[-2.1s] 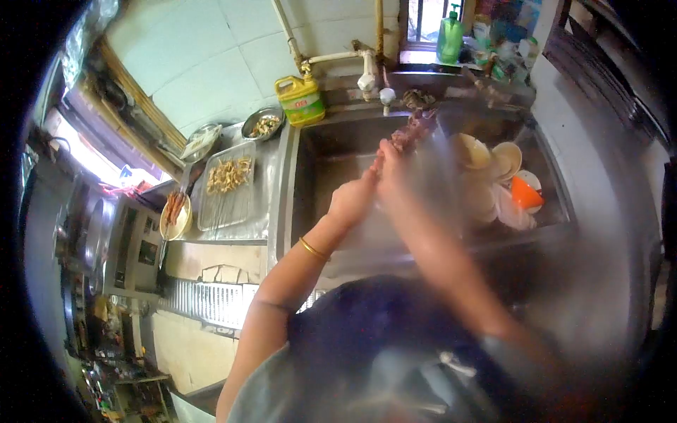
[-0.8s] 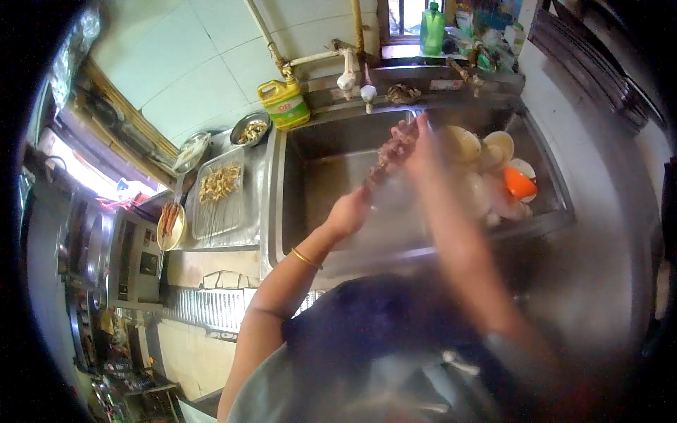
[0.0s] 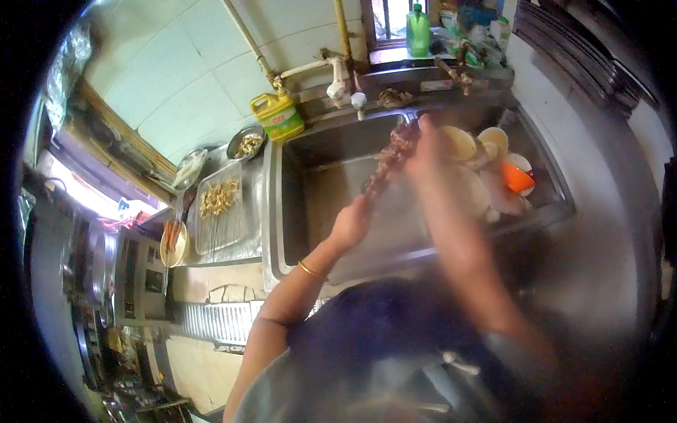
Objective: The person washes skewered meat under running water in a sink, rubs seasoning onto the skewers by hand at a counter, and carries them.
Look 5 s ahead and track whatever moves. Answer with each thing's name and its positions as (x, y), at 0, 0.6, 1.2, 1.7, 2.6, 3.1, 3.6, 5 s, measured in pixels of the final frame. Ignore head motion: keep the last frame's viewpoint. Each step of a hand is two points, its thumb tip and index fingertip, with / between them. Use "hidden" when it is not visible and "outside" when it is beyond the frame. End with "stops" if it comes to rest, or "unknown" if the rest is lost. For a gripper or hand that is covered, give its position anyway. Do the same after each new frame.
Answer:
bunch of chunky dark meat skewers: (391, 159) (384, 153) (380, 158) (390, 165) (389, 160) (367, 168) (324, 184) (153, 379)
left hand: (370, 208)/(367, 202) (364, 208)/(362, 202) (362, 209)/(357, 204) (363, 210)/(361, 205) (368, 203)/(363, 201) (352, 224)/(347, 224) (325, 240)/(318, 228) (170, 382)/(172, 382)
right hand: (425, 116)/(416, 117) (410, 123)/(426, 112) (393, 132)/(408, 121) (409, 124)/(404, 130) (404, 124)/(400, 127) (357, 166)/(357, 171) (307, 203)/(315, 202) (167, 263)/(164, 270)

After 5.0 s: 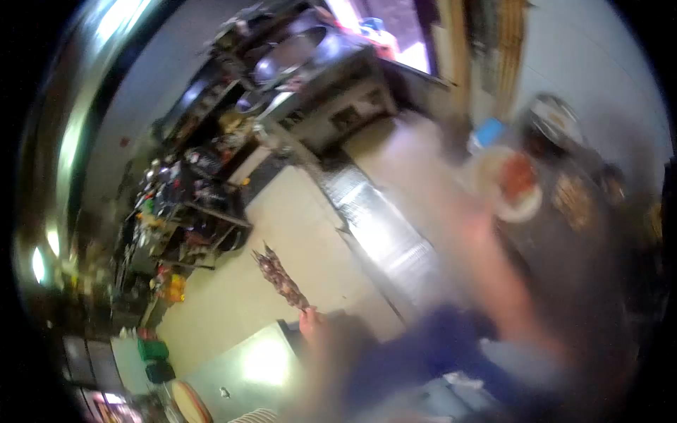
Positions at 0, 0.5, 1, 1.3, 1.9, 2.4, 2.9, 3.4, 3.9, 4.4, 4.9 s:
bunch of chunky dark meat skewers: (280, 279) (234, 282) (189, 260) (174, 280) (178, 339) (146, 326) (142, 322) (133, 275) (138, 245) (137, 218) (139, 211)
bunch of flat orange marinated skewers: (515, 178) (338, 148) (235, 144) (204, 145) (136, 275) (136, 267) (131, 257) (134, 232) (131, 191) (150, 180) (150, 181)
left hand: (309, 309)/(313, 311) (258, 287)/(259, 288) (199, 257)/(202, 255) (185, 273)/(186, 273) (183, 325)/(184, 322) (153, 319)/(154, 317) (148, 318)/(149, 318) (136, 279)/(138, 278) (139, 253)/(140, 253) (136, 227)/(137, 228) (137, 220)/(137, 220)
right hand: (483, 198)/(471, 200) (411, 155)/(420, 155) (329, 123)/(338, 120) (216, 157)/(221, 160) (150, 270)/(152, 270) (144, 262)/(147, 263) (137, 262)/(138, 262) (136, 243)/(137, 242) (133, 201)/(134, 200) (150, 187)/(152, 185) (145, 186)/(147, 186)

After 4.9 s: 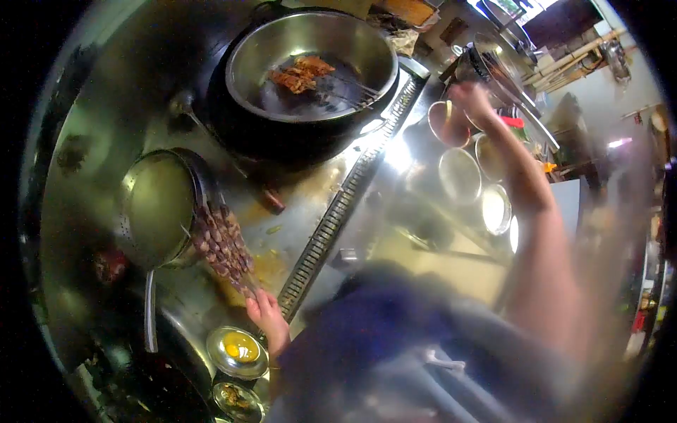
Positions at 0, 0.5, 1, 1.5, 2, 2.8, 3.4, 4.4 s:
bunch of chunky dark meat skewers: (223, 247) (261, 278) (262, 333) outside outside (170, 416) (233, 311) (243, 350)
left hand: (259, 292)/(260, 294) (307, 316)/(303, 313) (322, 349)/(319, 347) outside outside outside (280, 346)/(282, 338) (291, 360)/(301, 357)
right hand: (451, 90)/(453, 91) (424, 141)/(430, 137) (460, 132)/(464, 133) (258, 265)/(268, 274) (184, 369)/(182, 367) (214, 422)/outside (221, 315)/(214, 315) (222, 345)/(203, 321)

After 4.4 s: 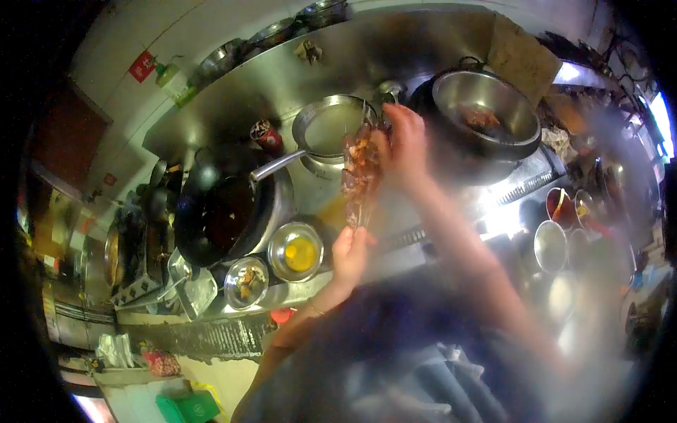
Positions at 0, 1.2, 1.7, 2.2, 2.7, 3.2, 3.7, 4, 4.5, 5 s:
bunch of chunky dark meat skewers: (362, 169) (376, 172) (402, 179) (401, 184) (378, 189) (397, 175) (399, 174) (390, 164) (381, 163) (388, 172)
left hand: (362, 231)/(368, 240) (370, 234)/(369, 230) (392, 233)/(393, 231) (391, 239)/(388, 238) (376, 246)/(372, 245) (384, 230)/(387, 222) (384, 233)/(388, 231) (374, 229)/(378, 225) (375, 228)/(380, 225) (379, 242)/(386, 244)
right hand: (370, 138)/(383, 113) (382, 162)/(389, 167) (461, 212)/(466, 179) (530, 183)/(536, 174) (528, 193)/(534, 185) (492, 171)/(499, 147) (393, 201)/(407, 151) (385, 254)/(371, 214) (397, 220)/(400, 183) (385, 203)/(396, 154)

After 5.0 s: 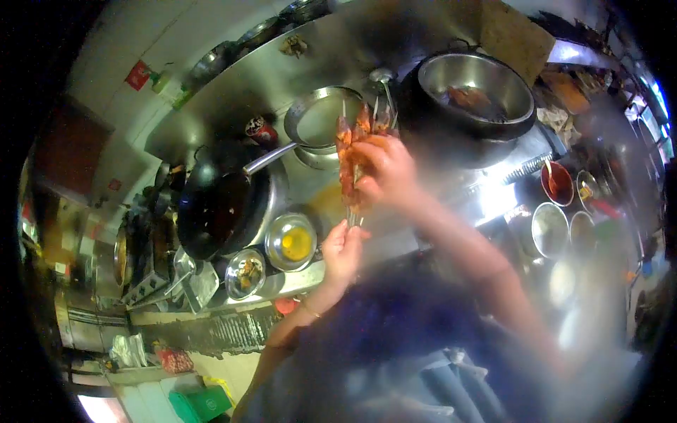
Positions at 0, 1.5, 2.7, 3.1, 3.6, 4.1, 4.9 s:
bunch of chunky dark meat skewers: (358, 157) (351, 159) (350, 153) (357, 148) (356, 158) (339, 168) (362, 170)
left hand: (356, 227)/(363, 229) (349, 220)/(354, 219) (350, 211)/(351, 210) (355, 211)/(359, 213) (357, 229)/(363, 223) (344, 228)/(344, 217) (360, 229)/(364, 223)
right hand: (354, 187)/(361, 138) (366, 134)/(360, 135) (342, 201)/(340, 197) (370, 149)/(351, 147) (352, 164)/(348, 160) (382, 186)/(382, 166) (541, 193)/(548, 189)

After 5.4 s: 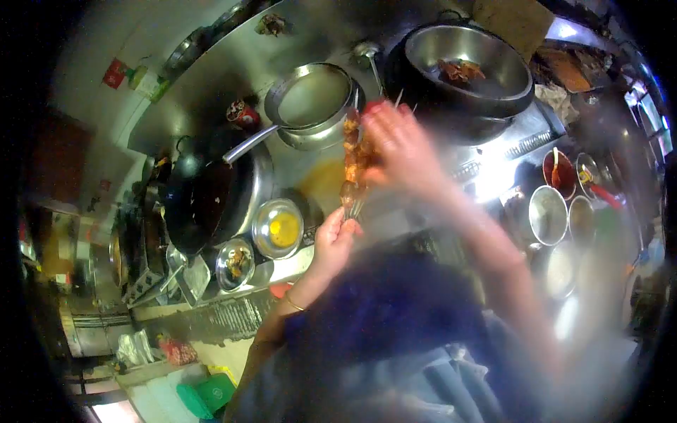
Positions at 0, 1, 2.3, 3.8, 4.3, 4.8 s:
bunch of chunky dark meat skewers: (359, 155) (324, 153) (357, 165) (313, 182) (366, 62) (454, 66)
bunch of flat orange marinated skewers: (459, 71) (459, 71) (459, 71) (459, 71) (456, 67) (505, 36)
left hand: (344, 220)/(352, 207) (326, 216)/(329, 204) (345, 234)/(348, 220) (307, 230)/(309, 225) (384, 121)/(377, 109) (468, 92)/(466, 90)
right hand: (371, 174)/(372, 122) (346, 233)/(324, 192) (363, 140)/(359, 132) (435, 140)/(438, 133) (472, 86)/(480, 70) (528, 62)/(534, 48)

